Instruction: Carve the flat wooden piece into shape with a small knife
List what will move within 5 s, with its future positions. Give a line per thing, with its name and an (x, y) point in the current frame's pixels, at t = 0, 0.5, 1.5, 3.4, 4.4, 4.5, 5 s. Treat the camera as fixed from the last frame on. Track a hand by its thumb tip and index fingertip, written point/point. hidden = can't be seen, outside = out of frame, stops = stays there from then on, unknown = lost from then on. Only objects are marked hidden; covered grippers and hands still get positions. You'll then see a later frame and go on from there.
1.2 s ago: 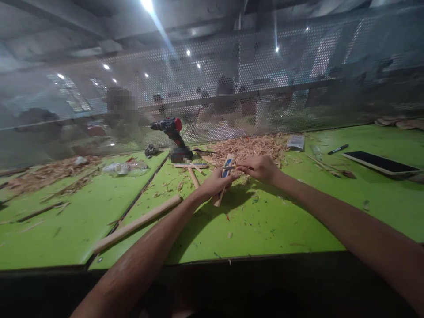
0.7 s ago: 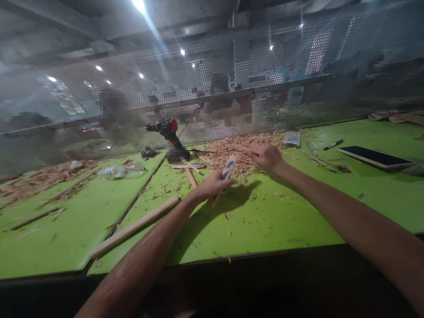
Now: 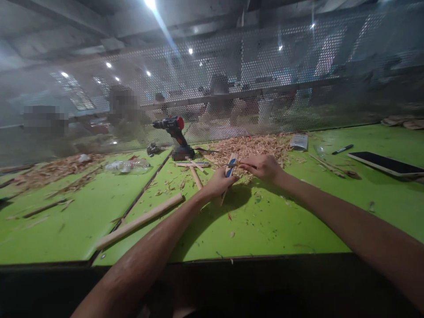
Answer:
small carving knife: (241, 163) (241, 164) (241, 164) (242, 161) (287, 137) (274, 137) (245, 161)
right hand: (238, 165)/(235, 166) (240, 163)/(238, 164) (237, 164)/(235, 167) (240, 161)/(240, 165) (280, 137)/(276, 141) (273, 138)/(270, 141) (242, 162)/(243, 165)

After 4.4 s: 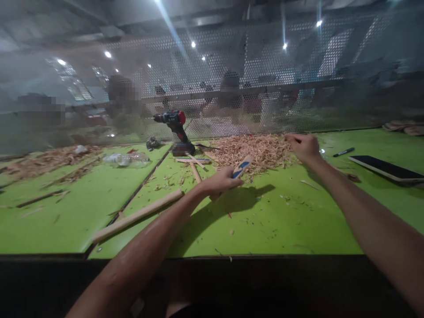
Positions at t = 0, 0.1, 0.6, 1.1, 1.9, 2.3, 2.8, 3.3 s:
flat wooden piece with blue marking: (233, 178) (228, 172) (225, 176) (225, 173) (177, 230) (162, 260) (172, 295) (176, 312)
small carving knife: (288, 136) (276, 135) (246, 158) (249, 155) (225, 166) (191, 208) (197, 212) (188, 242)
left hand: (241, 182)/(232, 182) (240, 178)/(231, 180) (236, 178)/(227, 179) (233, 177)/(226, 175) (200, 223)/(184, 230) (182, 230)/(170, 252) (170, 248)/(180, 275) (183, 263)/(189, 281)
right hand: (282, 135)/(277, 139) (275, 136)/(271, 139) (242, 159)/(243, 162) (246, 157)/(246, 161) (219, 169)/(231, 178) (189, 214)/(185, 219) (202, 217)/(194, 220) (188, 245)/(191, 244)

